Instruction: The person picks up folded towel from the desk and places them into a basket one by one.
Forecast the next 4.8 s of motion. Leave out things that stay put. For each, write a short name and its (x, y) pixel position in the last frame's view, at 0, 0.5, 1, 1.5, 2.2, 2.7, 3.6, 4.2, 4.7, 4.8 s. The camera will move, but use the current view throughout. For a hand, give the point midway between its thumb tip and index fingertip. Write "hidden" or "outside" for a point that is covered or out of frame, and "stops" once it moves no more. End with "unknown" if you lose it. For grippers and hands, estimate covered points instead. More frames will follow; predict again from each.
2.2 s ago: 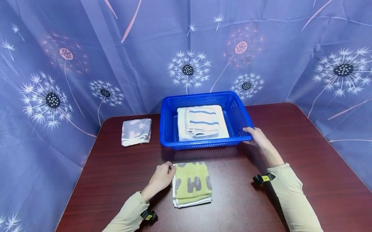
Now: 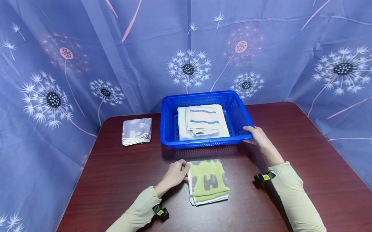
yellow-green folded towel with grey pattern: (208, 182) (208, 182) (208, 182) (208, 182) (208, 182) (209, 180) (209, 176) (208, 174) (209, 171) (209, 170)
left hand: (191, 167) (188, 169) (188, 170) (189, 170) (193, 172) (193, 170) (192, 157) (192, 157) (192, 152) (192, 151)
right hand: (246, 126) (254, 124) (252, 145) (233, 161) (224, 167) (222, 167) (222, 157) (220, 154) (220, 150) (221, 149)

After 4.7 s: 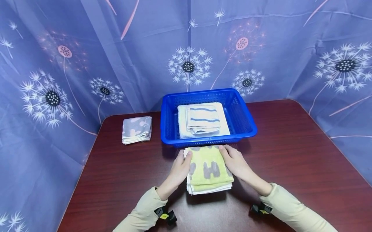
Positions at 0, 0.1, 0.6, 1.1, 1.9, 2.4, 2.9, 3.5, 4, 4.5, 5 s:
yellow-green folded towel with grey pattern: (209, 169) (209, 169) (210, 166) (210, 164) (210, 160) (209, 156) (209, 152) (208, 147) (208, 142) (207, 138) (206, 132)
left hand: (192, 151) (192, 150) (193, 148) (193, 147) (193, 141) (192, 137) (192, 134) (191, 130) (191, 126) (191, 122) (190, 117)
right hand: (221, 149) (221, 148) (222, 145) (222, 143) (222, 138) (221, 136) (221, 133) (220, 129) (219, 124) (219, 122) (219, 119)

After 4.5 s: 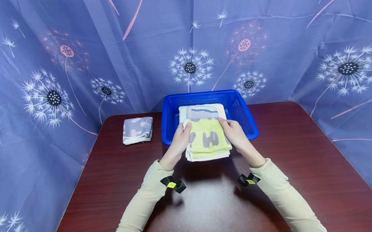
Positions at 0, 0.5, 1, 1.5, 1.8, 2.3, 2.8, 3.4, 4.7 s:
yellow-green folded towel with grey pattern: (208, 139) (208, 134) (208, 127) (207, 122) (206, 119) stops
left hand: (192, 123) (191, 118) (191, 114) (194, 115) (194, 112) (193, 109) (192, 109) (190, 111) (177, 119)
right hand: (220, 123) (221, 120) (221, 116) (223, 113) (223, 112) (219, 107) (218, 109) (221, 111) (253, 114)

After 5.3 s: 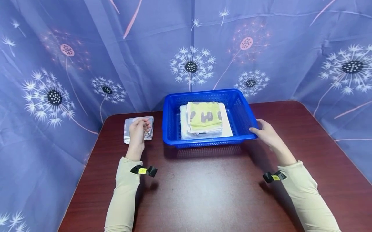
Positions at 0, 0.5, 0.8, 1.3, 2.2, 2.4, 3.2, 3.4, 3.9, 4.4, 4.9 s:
lavender folded towel with pink pattern: (139, 130) (139, 130) (139, 130) (139, 130) (138, 129) (139, 129) (138, 132) (138, 133) (139, 135) (139, 139) (140, 142)
left hand: (148, 121) (136, 126) (129, 127) (126, 128) (129, 131) (129, 132) (128, 135) (127, 135) (128, 137) (128, 139) (129, 142)

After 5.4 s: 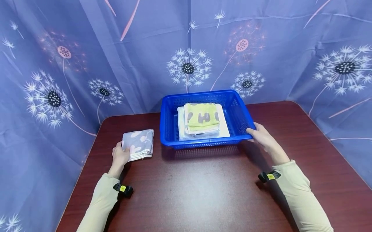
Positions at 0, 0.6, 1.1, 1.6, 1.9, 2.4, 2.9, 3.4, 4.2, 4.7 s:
lavender folded towel with pink pattern: (138, 145) (138, 148) (140, 151) (141, 156) (141, 158) (142, 161) (146, 167) (148, 169) (155, 172) (162, 174)
left hand: (126, 145) (126, 147) (127, 151) (128, 154) (128, 155) (130, 157) (134, 162) (135, 157) (143, 159) (149, 161)

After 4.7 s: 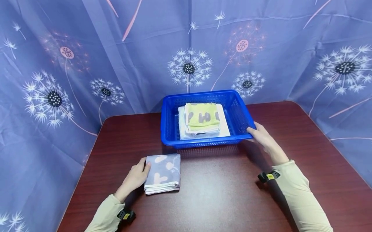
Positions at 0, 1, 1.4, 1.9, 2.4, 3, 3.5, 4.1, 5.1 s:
lavender folded towel with pink pattern: (163, 173) (177, 175) (183, 175) (189, 175) (193, 175) (197, 175) (202, 175) (206, 175) (209, 175)
left hand: (150, 160) (164, 164) (169, 163) (175, 163) (179, 164) (183, 163) (187, 165) (191, 165) (192, 166)
right hand: (249, 125) (249, 126) (249, 126) (249, 126) (249, 126) (249, 126) (249, 126) (249, 126) (256, 128)

